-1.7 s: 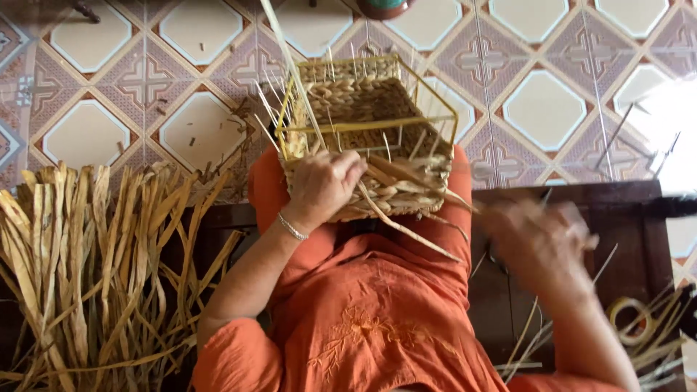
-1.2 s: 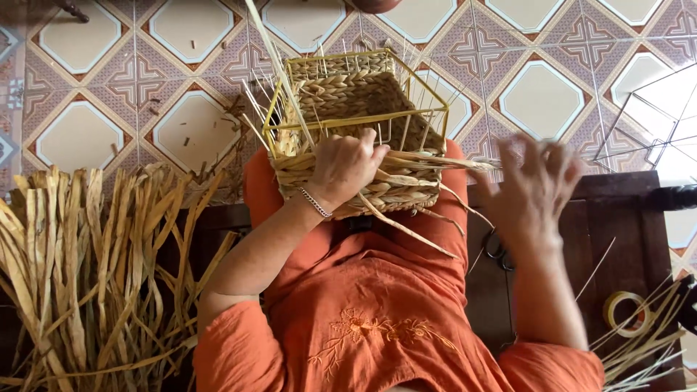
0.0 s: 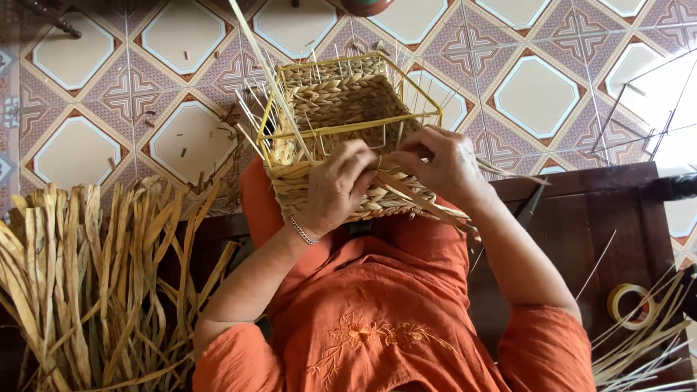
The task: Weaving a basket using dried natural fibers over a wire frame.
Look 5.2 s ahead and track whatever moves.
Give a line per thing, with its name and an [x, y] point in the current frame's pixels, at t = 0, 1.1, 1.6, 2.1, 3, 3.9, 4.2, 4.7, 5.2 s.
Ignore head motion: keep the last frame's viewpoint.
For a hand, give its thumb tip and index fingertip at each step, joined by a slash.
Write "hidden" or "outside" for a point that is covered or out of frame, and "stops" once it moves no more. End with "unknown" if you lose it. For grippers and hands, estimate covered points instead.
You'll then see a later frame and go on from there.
dried fiber weaving strands: [414, 193] [410, 160] [394, 162] [417, 160] [422, 165] [420, 164] [450, 164] [443, 173] [428, 168]
left hand: [376, 169]/[375, 148] [363, 150]/[359, 147] [371, 158]/[368, 147] [377, 149]/[380, 137] [371, 163]/[371, 172] [388, 149]/[395, 142] [391, 170]/[407, 140] [403, 168]/[400, 147] [402, 152]/[401, 140]
right hand: [397, 154]/[405, 146] [387, 190]/[390, 167] [409, 165]/[412, 163] [432, 164]/[439, 162] [396, 148]/[413, 146] [422, 183]/[432, 166] [429, 165]/[425, 153] [421, 147]/[437, 140] [428, 158]/[445, 154]

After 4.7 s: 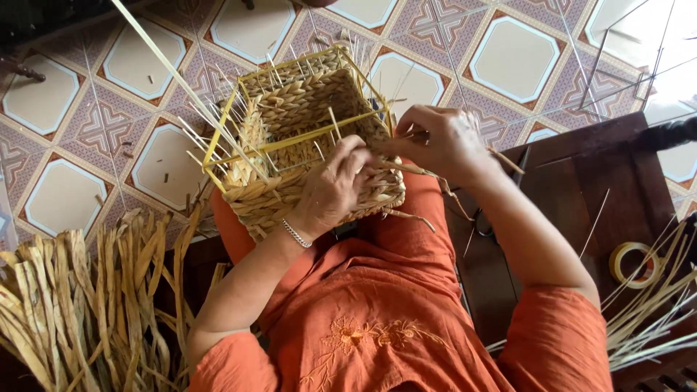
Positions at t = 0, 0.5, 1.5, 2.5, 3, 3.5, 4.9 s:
dried fiber weaving strands: [414, 167] [401, 162] [399, 137] [397, 139] [401, 133] [443, 134] [371, 205]
left hand: [372, 168]/[364, 148] [372, 149]/[368, 137] [376, 145]/[370, 136] [356, 191]/[363, 173] [368, 175]/[375, 145] [366, 174]/[368, 154] [375, 194]/[384, 179]
right hand: [387, 143]/[404, 133] [398, 151]/[416, 144] [390, 127]/[391, 119] [420, 126]/[407, 123] [439, 120]/[432, 126] [507, 96]/[498, 95] [394, 124]/[395, 116]

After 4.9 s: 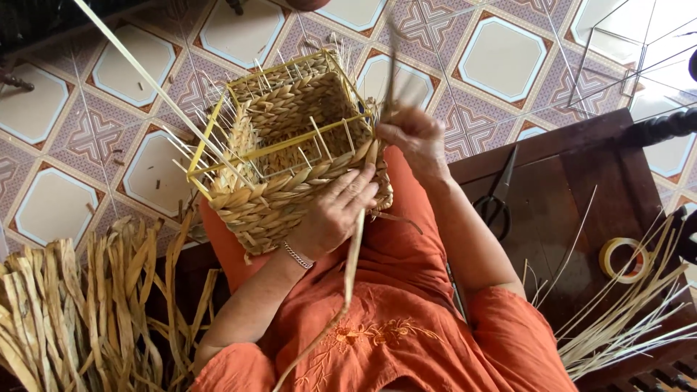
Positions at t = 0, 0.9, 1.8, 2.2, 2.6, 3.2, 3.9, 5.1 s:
dried fiber weaving strands: [362, 207] [365, 213] [354, 240] [380, 247] [410, 246] [334, 198] [277, 197] [273, 191]
left hand: [365, 196]/[374, 181] [369, 140]/[346, 104] [377, 199]/[379, 185] [375, 201]/[342, 151] [376, 197]/[361, 159] [355, 215]/[357, 195] [352, 161]/[344, 140] [341, 183]/[335, 177]
right hand: [383, 126]/[384, 118] [382, 132]/[366, 145] [379, 148]/[386, 147] [361, 165]/[366, 152] [389, 145]/[384, 136] [365, 153]/[361, 147] [371, 152]/[368, 143] [354, 160]/[339, 148]

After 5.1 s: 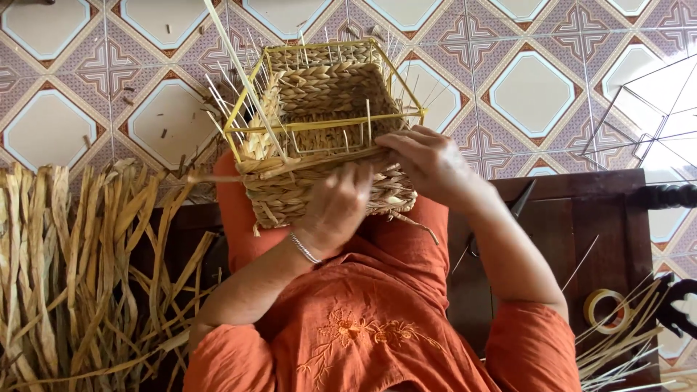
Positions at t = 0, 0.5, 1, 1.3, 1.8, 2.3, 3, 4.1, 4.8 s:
woven basket with yellow wire frame: [322, 133] [318, 135] [323, 134] [316, 137] [308, 152] [324, 143] [320, 149] [335, 141] [331, 141]
dried fiber weaving strands: [300, 167] [292, 176] [348, 184] [338, 212] [335, 224] [365, 212] [349, 221] [366, 198] [351, 218]
long dried fiber strand: hidden hidden hidden hidden hidden hidden [148, 201] [281, 223] [242, 211]
left hand: [366, 173]/[362, 166] [340, 134]/[349, 121] [372, 190]/[369, 193] [341, 166]/[333, 144] [324, 175]/[323, 169] [180, 209]/[168, 206] [153, 217]/[160, 218] [350, 226]/[349, 203] [372, 167]/[359, 159]
right hand: [391, 153]/[380, 138] [384, 152]/[383, 143] [378, 147]/[373, 138] [369, 166]/[365, 155] [374, 150]/[374, 147] [397, 140]/[400, 140] [391, 149]/[395, 145] [385, 231]/[386, 208] [389, 174]/[390, 173]

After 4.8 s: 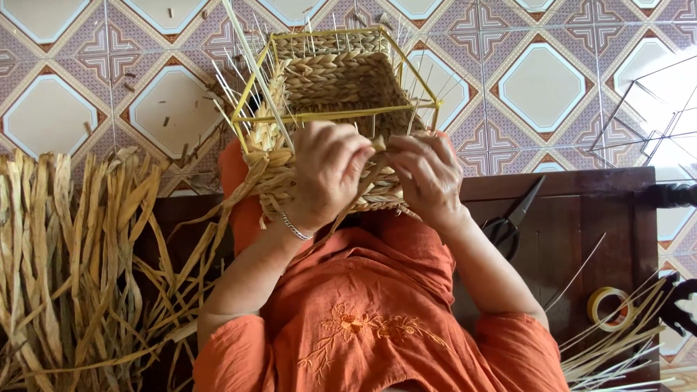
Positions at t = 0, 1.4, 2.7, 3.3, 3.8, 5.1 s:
woven basket with yellow wire frame: [335, 120] [333, 125] [332, 125] [332, 128] [333, 128] [349, 126]
dried fiber weaving strands: [354, 198] [297, 138] [287, 154] [280, 169] [273, 163] hidden
long dried fiber strand: [245, 187] [251, 198] [253, 199] [267, 206] [233, 263] [350, 258]
left hand: [376, 147]/[364, 139] [372, 151]/[363, 147] [345, 199]/[340, 188] [316, 211]/[303, 202] [198, 294]/[185, 296] [333, 114]/[344, 121]
right hand: [393, 155]/[394, 153] [378, 148]/[377, 143] [373, 143]/[373, 126] [380, 164]/[354, 153] [363, 176]/[354, 163] [368, 188]/[366, 170]

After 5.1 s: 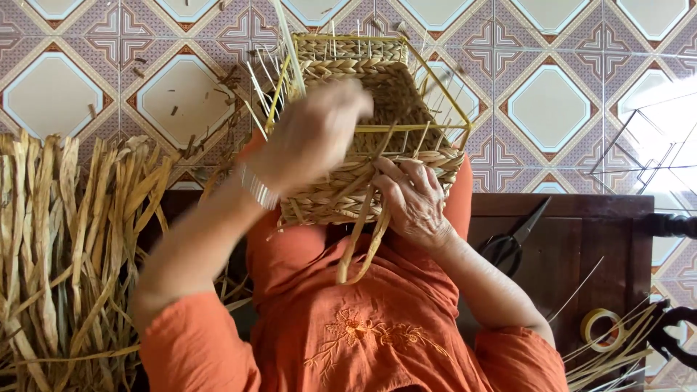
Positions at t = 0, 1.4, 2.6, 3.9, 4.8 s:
woven basket with yellow wire frame: [365, 128] [359, 133] [355, 133] [356, 123] [347, 133]
long dried fiber strand: [354, 261] [324, 122] [308, 121] [312, 111] [413, 127]
left hand: [350, 115]/[360, 123] [311, 76]/[314, 62] [317, 66]/[316, 69] [324, 157]/[321, 156] [346, 198]/[346, 178]
right hand: [378, 193]/[378, 175] [383, 173]/[390, 169] [355, 154]/[340, 131] [350, 152]/[338, 141] [447, 158]/[429, 143]

